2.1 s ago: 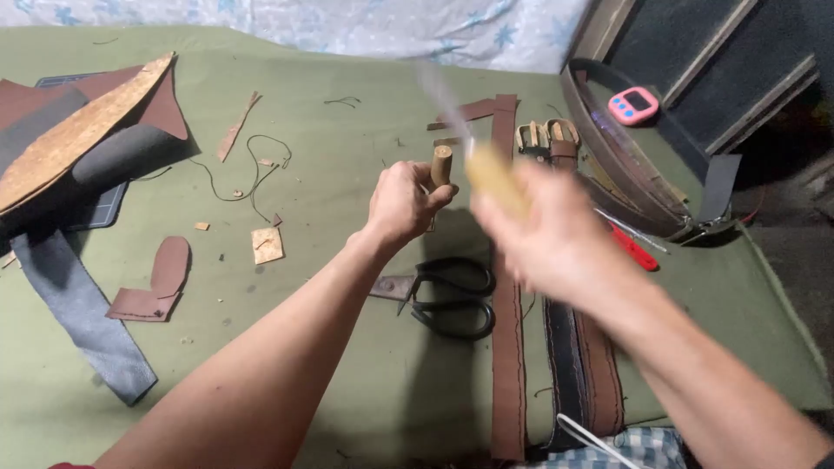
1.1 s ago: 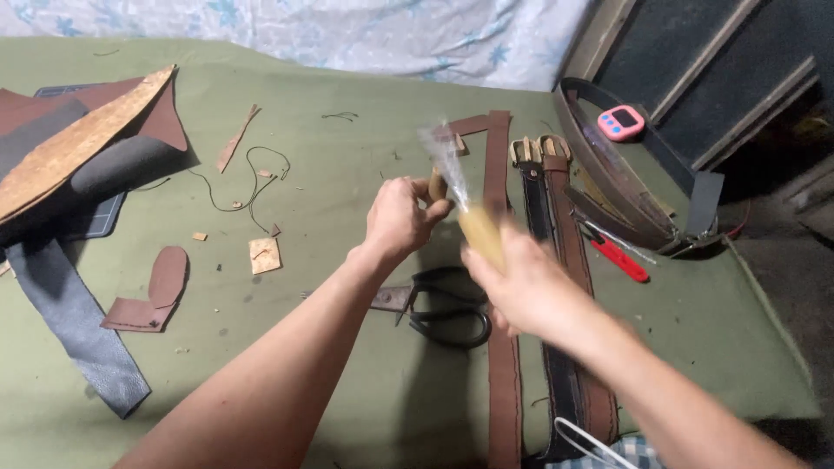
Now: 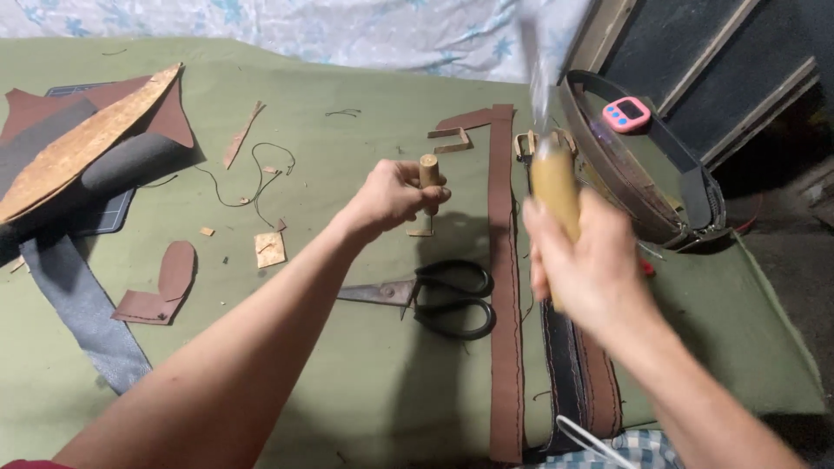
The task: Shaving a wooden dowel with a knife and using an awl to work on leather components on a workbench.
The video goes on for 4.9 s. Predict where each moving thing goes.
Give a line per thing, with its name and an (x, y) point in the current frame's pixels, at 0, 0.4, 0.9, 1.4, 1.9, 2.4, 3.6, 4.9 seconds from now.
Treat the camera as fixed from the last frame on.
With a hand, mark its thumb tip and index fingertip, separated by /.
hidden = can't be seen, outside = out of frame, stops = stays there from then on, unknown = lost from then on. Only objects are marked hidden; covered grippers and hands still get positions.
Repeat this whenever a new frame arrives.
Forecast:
wooden-handled knife: (551, 167) (538, 235) (530, 74) (587, 25) (633, 158) (663, 287) hidden (657, 287)
wooden-handled awl: (429, 185) (425, 183) (437, 182) (443, 182) (431, 184) (361, 150) (362, 127) (461, 213)
small tan leather strip: (420, 233) (428, 239) (426, 236) (426, 236) (426, 236) (431, 181) (455, 125) (410, 112)
left hand: (447, 196)/(442, 192) (442, 188)/(435, 194) (450, 190)/(439, 202) (453, 194)/(438, 204) (446, 191)/(439, 200) (348, 123)/(359, 141) (341, 111)/(339, 122) (396, 124)/(399, 87)
right hand: (528, 202)/(534, 243) (525, 260)/(530, 300) (513, 133)/(523, 156) (549, 91)/(556, 127) (602, 208)/(605, 212) (672, 315)/(674, 310) (463, 116)/(450, 121) (436, 179)/(413, 183)

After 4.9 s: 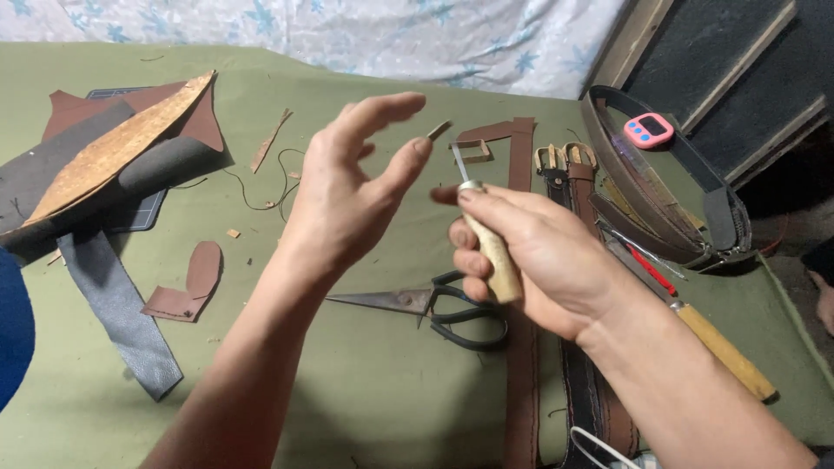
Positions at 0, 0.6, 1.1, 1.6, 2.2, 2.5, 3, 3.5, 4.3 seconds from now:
wooden-handled awl: (482, 228) (447, 232) (439, 270) (459, 241) (472, 247) (498, 229) (482, 253) (479, 255) (476, 251)
small tan leather strip: (438, 130) (424, 189) (416, 186) (409, 176) (409, 197) (388, 187) (404, 190) (411, 194) (421, 202)
left hand: (424, 142)/(427, 105) (421, 195)/(430, 189) (416, 192)/(424, 195) (408, 185)/(410, 184) (410, 202)/(420, 207) (385, 202)/(397, 191) (402, 207)/(410, 191) (409, 207)/(415, 193) (412, 213)/(428, 208)
right hand: (459, 195)/(435, 197) (430, 177)/(411, 216) (420, 227)/(399, 255) (457, 220)/(429, 243) (458, 245)/(486, 278) (489, 197)/(445, 238) (459, 222)/(438, 260) (460, 225)/(439, 264) (462, 249)/(485, 290)

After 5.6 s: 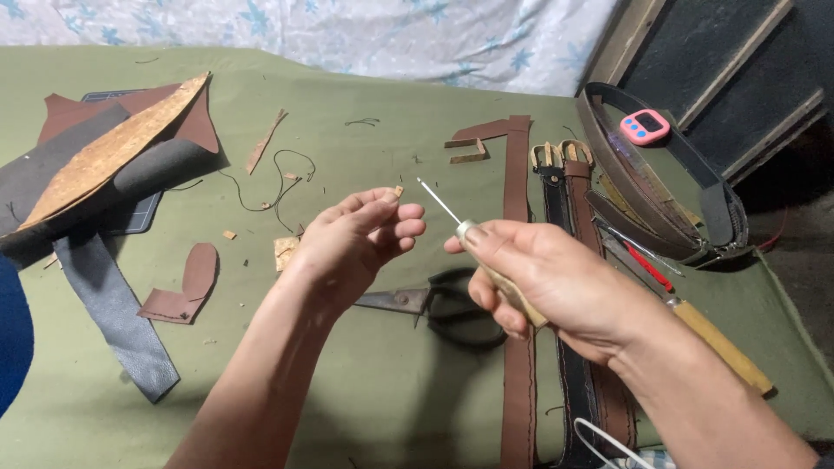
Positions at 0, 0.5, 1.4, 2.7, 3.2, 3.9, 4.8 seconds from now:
wooden-handled awl: (482, 253) (478, 264) (511, 263) (441, 243) (443, 242) (436, 238) (426, 231)
small tan leather strip: (396, 191) (401, 198) (423, 245) (415, 246) stops
left hand: (392, 203)/(394, 199) (392, 200)/(399, 200) (416, 248)/(417, 242) (401, 251)/(405, 245) stops
right hand: (466, 232)/(445, 254) (461, 250)/(442, 269) (508, 268)/(507, 253) (448, 248)/(442, 240) (452, 244)/(443, 240) (443, 235)/(439, 240) (433, 233)/(432, 235)

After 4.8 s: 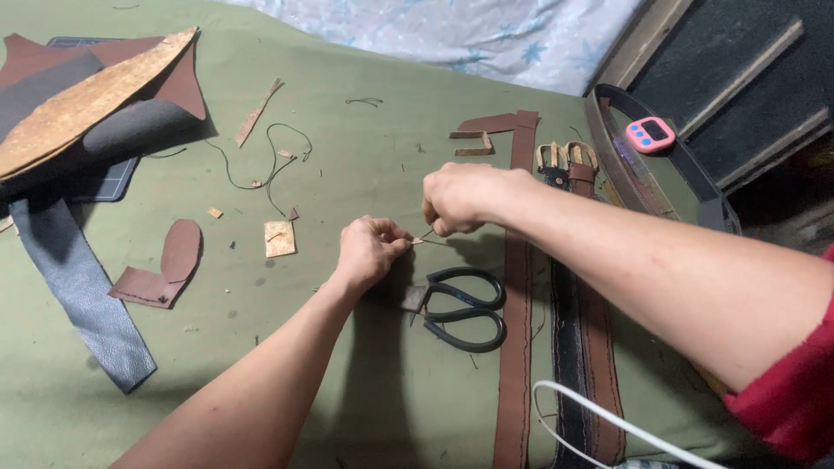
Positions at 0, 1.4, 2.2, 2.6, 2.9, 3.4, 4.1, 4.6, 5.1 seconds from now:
wooden-handled awl: (434, 225) (462, 254) (456, 273) (452, 271) (459, 263) (457, 273) (456, 266) (451, 266) (448, 267)
small tan leather strip: (416, 241) (430, 246) (433, 241) stops
left hand: (403, 244)/(406, 240) (421, 246)/(421, 231) (431, 247)/(431, 238) (429, 250)/(431, 242) stops
right hand: (442, 227)/(439, 229) (472, 258)/(462, 253) (459, 269)/(452, 268) (462, 279)/(454, 266) (472, 263)/(457, 263) (459, 267)/(449, 263) (473, 265)/(456, 264) (465, 265)/(447, 265) (456, 272)/(447, 264)

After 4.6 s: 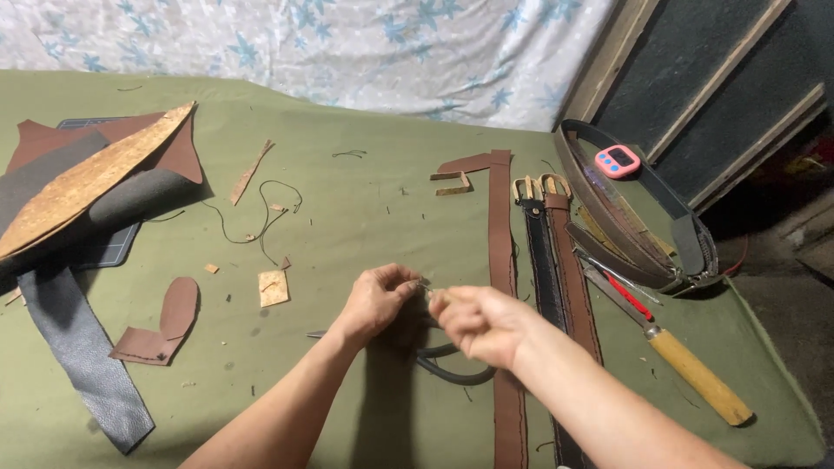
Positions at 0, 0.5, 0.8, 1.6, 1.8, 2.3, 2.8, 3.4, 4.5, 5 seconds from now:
wooden-handled awl: (435, 298) (433, 299) (436, 297) (443, 308) (446, 322) (435, 274) (433, 273) (425, 270) (426, 250) (440, 245)
left hand: (418, 287)/(422, 281) (418, 285)/(420, 280) (418, 285)/(420, 280) (418, 283)/(423, 281) (416, 284)/(421, 282) (427, 282)/(428, 285) (433, 281)/(426, 284) (425, 284)/(419, 285) (446, 263)/(435, 205) (446, 247)/(453, 236)
right hand: (449, 296)/(432, 297) (440, 303)/(433, 297) (449, 294)/(439, 298) (442, 297)/(422, 298) (438, 303)/(435, 301) (430, 264)/(448, 251) (429, 267)/(425, 286) (425, 262)/(423, 282) (423, 243)/(441, 201) (660, 360)/(680, 339)

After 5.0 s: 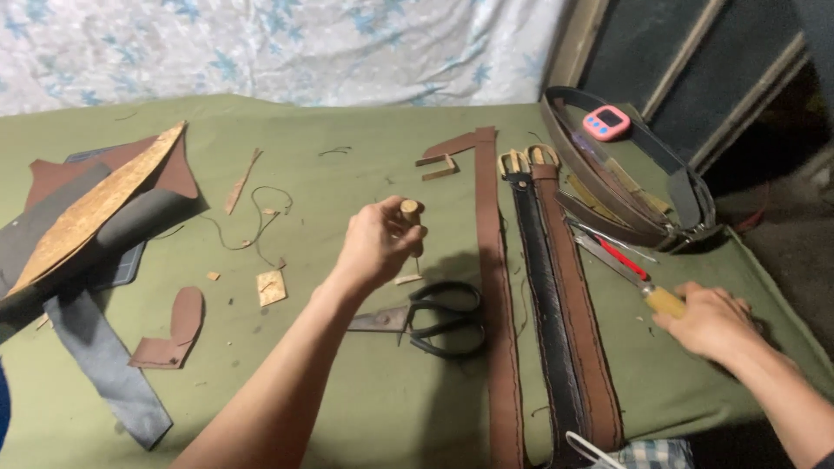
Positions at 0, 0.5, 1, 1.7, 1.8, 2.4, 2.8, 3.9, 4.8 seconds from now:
wooden-handled knife: (657, 297) (668, 262) (457, 204) (434, 237) (415, 168) (439, 242) (438, 245) (684, 315) (639, 312)
wooden-handled awl: (412, 229) (410, 228) (410, 225) (415, 226) (413, 223) (422, 228) (421, 229) (416, 226) (416, 246)
left hand: (417, 231)/(424, 219) (416, 232)/(419, 231) (421, 231)/(421, 229) (426, 230)/(423, 234) (425, 231)/(419, 238) (428, 235)/(429, 229) (430, 236)/(426, 225) (428, 232)/(417, 245) (426, 259)/(430, 252)
right hand: (658, 317)/(679, 294) (672, 305)/(688, 285) (477, 249)/(479, 200) (452, 270)/(451, 230) (444, 219)/(454, 156) (454, 273)/(462, 221) (455, 280)/(460, 234) (699, 349)/(699, 305) (390, 259)/(394, 228)

